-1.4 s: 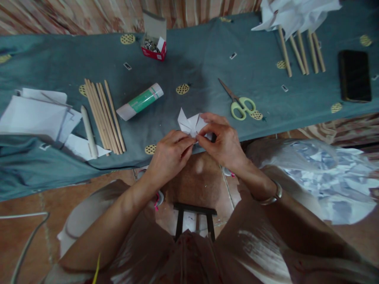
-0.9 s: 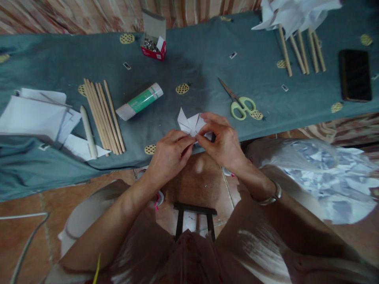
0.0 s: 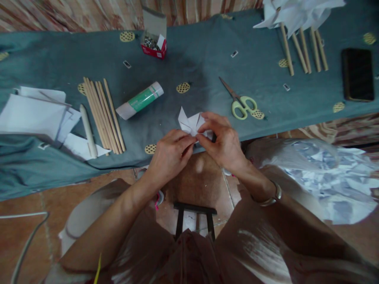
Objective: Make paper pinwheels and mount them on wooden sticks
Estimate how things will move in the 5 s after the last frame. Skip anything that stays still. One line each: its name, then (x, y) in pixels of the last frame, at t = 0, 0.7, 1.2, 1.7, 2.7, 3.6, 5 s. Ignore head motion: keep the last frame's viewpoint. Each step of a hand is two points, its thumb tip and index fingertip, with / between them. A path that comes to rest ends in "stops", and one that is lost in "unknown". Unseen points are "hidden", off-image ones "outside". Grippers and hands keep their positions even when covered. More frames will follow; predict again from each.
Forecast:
left hand: (192, 144)/(197, 144) (192, 145)/(197, 143) (192, 145)/(196, 144) (185, 137)/(190, 137) (194, 145)/(195, 145) (191, 144)/(191, 145) (196, 146)/(199, 146)
right hand: (200, 136)/(196, 134) (199, 139)/(190, 137) (201, 141)/(192, 136) (214, 127)/(209, 117) (211, 136)/(195, 129) (219, 135)/(202, 129) (200, 135)/(197, 131)

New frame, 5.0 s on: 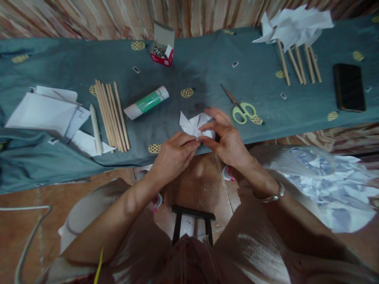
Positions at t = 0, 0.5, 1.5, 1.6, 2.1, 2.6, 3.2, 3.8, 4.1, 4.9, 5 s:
right hand: (201, 137)/(199, 133) (200, 137)/(199, 130) (200, 137)/(196, 134) (200, 137)/(195, 133) (202, 140)/(190, 137) (209, 138)/(195, 131) (203, 139)/(190, 133) (206, 133)/(209, 112) (207, 135)/(205, 133) (202, 140)/(199, 142) (201, 140)/(199, 142)

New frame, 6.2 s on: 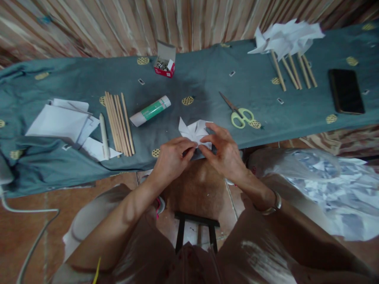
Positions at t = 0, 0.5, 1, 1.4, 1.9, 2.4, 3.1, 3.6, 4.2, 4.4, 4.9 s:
left hand: (193, 148)/(199, 148) (193, 149)/(198, 149) (195, 146)/(200, 147) (195, 146)/(199, 145) (195, 145)/(199, 141) (197, 148)/(198, 134) (192, 150)/(192, 142) stops
right hand: (202, 145)/(200, 143) (200, 145)/(197, 143) (202, 145)/(195, 141) (202, 145)/(196, 140) (201, 145)/(195, 140) (205, 145)/(201, 141) (199, 144)/(198, 147) (199, 145)/(198, 145) (200, 147)/(193, 141) stops

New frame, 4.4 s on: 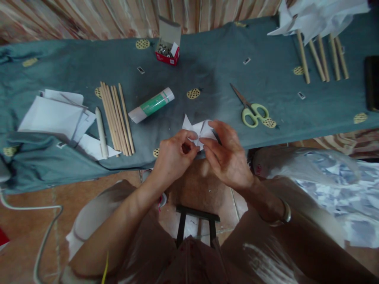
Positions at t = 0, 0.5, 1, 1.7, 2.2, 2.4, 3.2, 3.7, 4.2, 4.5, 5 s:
white paper pinwheel: (198, 134) (198, 134) (199, 133) (197, 134) (196, 132) (198, 131) (191, 136) (190, 137) (188, 132) (194, 134) (198, 133)
left hand: (196, 148)/(197, 141) (195, 148)/(197, 140) (195, 147)/(197, 140) (193, 146)/(193, 139) (180, 143)/(174, 132) (180, 140)/(174, 131) (195, 143)/(186, 123) (195, 144)/(188, 128) (190, 138)/(182, 123) (196, 140)/(186, 123) (201, 141)/(190, 124)
right hand: (207, 148)/(196, 141) (207, 147)/(197, 142) (208, 147)/(196, 140) (203, 152)/(197, 142) (203, 144)/(196, 143) (205, 139)/(196, 140) (188, 164)/(187, 139) (199, 161)/(189, 141) (210, 146)/(212, 116) (201, 140)/(204, 139) (200, 141)/(206, 144)

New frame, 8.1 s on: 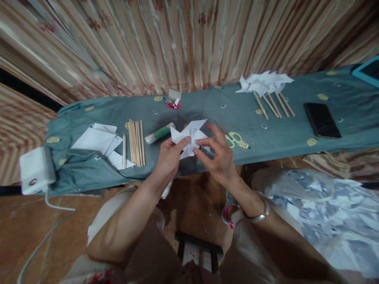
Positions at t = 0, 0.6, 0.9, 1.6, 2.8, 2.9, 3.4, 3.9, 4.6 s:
white paper pinwheel: (190, 139) (194, 138) (194, 137) (195, 138) (198, 149) (198, 149) (196, 149) (188, 149) (173, 134)
left hand: (194, 137)/(191, 137) (196, 141)/(193, 138) (198, 142)/(195, 137) (199, 143)/(196, 137) (201, 153)/(196, 142) (200, 153)/(194, 143) (196, 153)/(191, 141) (190, 151)/(185, 138) (171, 134)/(170, 127)
right hand: (196, 150)/(197, 146) (201, 146)/(202, 148) (202, 145)/(203, 147) (202, 145)/(204, 147) (198, 151)/(205, 135) (197, 151)/(203, 135) (192, 151)/(198, 138) (191, 147)/(193, 136) (171, 99)/(169, 102)

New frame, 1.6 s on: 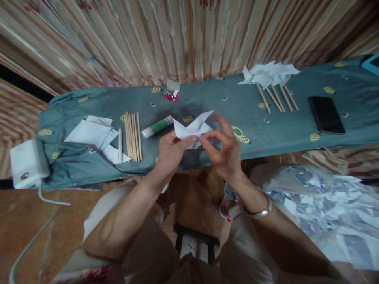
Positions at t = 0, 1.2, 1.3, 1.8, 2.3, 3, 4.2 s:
white paper pinwheel: (194, 132) (197, 143) (197, 144) (194, 143) (186, 143) (169, 126) (162, 131)
left hand: (198, 137)/(195, 131) (200, 147)/(194, 136) (199, 147)/(193, 137) (195, 147)/(189, 135) (188, 145)/(183, 132) (167, 126)/(167, 119) (158, 130)/(162, 123)
right hand: (201, 139)/(203, 142) (197, 145)/(204, 129) (196, 146)/(203, 129) (191, 145)/(197, 132) (189, 140)/(192, 129) (169, 90)/(167, 94) (158, 94)/(160, 89)

